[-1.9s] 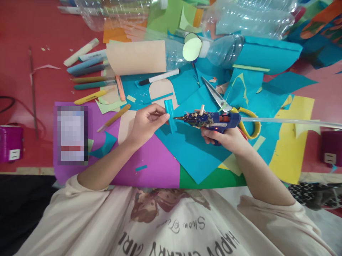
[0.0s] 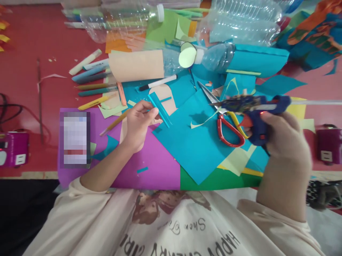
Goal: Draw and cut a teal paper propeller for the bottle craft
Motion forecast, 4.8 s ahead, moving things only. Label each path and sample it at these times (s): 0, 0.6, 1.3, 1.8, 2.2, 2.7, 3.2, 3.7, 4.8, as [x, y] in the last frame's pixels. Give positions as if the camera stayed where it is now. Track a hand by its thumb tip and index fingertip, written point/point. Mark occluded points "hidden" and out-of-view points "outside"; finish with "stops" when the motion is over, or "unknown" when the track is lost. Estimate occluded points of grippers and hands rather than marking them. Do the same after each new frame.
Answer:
blue hot glue gun: [256, 110] [279, 116] stops
folded teal paper strip: [160, 111] [163, 113] [169, 118] [176, 120] [176, 121] [177, 122] [180, 123] stops
left hand: [159, 109]/[153, 112] [164, 112]/[156, 115] [171, 117]/[163, 121] [178, 125]/[169, 121] [178, 125]/[169, 123] [180, 127]/[170, 126] [182, 127]/[174, 124] [178, 130]/[175, 102] [178, 128]/[175, 104]
right hand: [258, 112]/[259, 116] [295, 106]/[312, 120] [166, 134]/[178, 129] [182, 124]/[188, 122] [179, 127]/[184, 123] [180, 125]/[185, 124] [179, 126]/[182, 126] [178, 127]/[181, 127] [184, 126]/[189, 108]

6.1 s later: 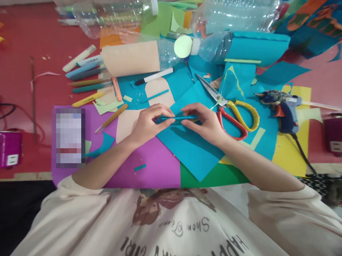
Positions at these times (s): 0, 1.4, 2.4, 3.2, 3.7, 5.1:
folded teal paper strip: [178, 118] [179, 117] [180, 113] [179, 116] [179, 116] [177, 111]
left hand: [178, 120]/[172, 122] [178, 121]/[179, 115] [174, 117]/[174, 112] [176, 122]/[174, 97] [178, 125]/[180, 109] [172, 115]/[173, 109]
right hand: [180, 122]/[181, 113] [182, 118]/[183, 118] [185, 117]/[181, 113] [183, 119]/[179, 117] [185, 118]/[183, 116] [186, 114]/[188, 112]

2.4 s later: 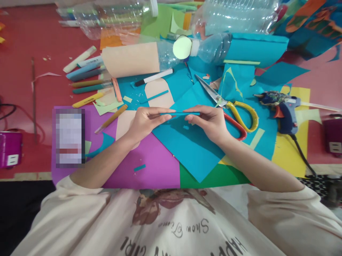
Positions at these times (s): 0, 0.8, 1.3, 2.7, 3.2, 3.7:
left hand: [173, 117]/[173, 113] [175, 122]/[174, 98] [178, 126]/[179, 110] [172, 116]/[172, 110] [175, 120]/[175, 115] [175, 120]/[175, 116]

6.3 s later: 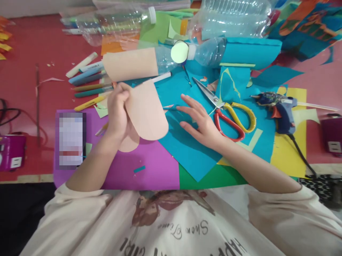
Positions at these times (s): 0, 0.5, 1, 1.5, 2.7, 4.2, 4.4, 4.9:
blue hot glue gun: [279, 106] [279, 106] [279, 106] [279, 106] [323, 90] [203, 122] [203, 122] [207, 123]
rounded peach paper cutout: [164, 107] [182, 131] [172, 131] [170, 135] [176, 130] [175, 134] stops
right hand: [180, 124]/[174, 113] [182, 119]/[190, 124] [187, 115]/[191, 121] [186, 123]/[187, 128] [294, 106]/[321, 114] [188, 131]/[193, 137] [190, 132]/[194, 138] [193, 133]/[197, 138]

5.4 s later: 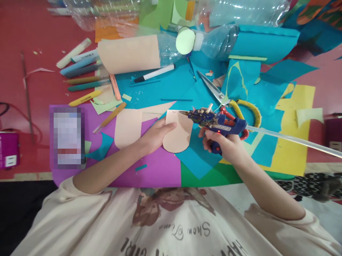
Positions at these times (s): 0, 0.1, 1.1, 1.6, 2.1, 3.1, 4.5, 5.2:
blue hot glue gun: [218, 124] [220, 124] [235, 126] [288, 115] [286, 97] stops
folded teal paper strip: [177, 100] [177, 100] [177, 100] [177, 100] [177, 100] [191, 88] [176, 109] [178, 110]
left hand: [181, 124]/[184, 118] [181, 124]/[184, 118] [182, 123]/[183, 120] [180, 122]/[183, 119] [181, 121]/[183, 118] [177, 120]/[182, 117] [176, 120]/[181, 119] [180, 119]/[187, 112]
right hand: [202, 133]/[203, 136] [203, 132]/[204, 137] [217, 133]/[217, 138] [271, 115]/[274, 120] [294, 95]/[303, 106] [204, 96]/[201, 99] [192, 109]/[190, 110] [190, 112]/[191, 100]

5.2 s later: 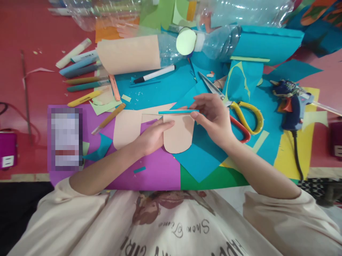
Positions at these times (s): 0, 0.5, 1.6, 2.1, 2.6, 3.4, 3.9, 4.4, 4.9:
folded teal paper strip: [178, 112] [178, 119] [175, 119] [175, 119] [177, 121] [178, 122] [180, 122] stops
rounded peach paper cutout: [178, 132] [177, 135] [177, 136] [176, 137] [177, 138] stops
left hand: [180, 121]/[188, 114] [179, 126]/[178, 112] [175, 123]/[178, 117] [175, 122]/[177, 117] [176, 124]/[177, 119] [178, 126]/[181, 120] [179, 127]/[179, 113] [176, 125]/[176, 118] [175, 126]/[176, 119]
right hand: [190, 114]/[192, 102] [188, 120]/[190, 109] [185, 121]/[187, 118] [188, 119]/[190, 117] [199, 107]/[198, 115] [184, 122]/[185, 123] stops

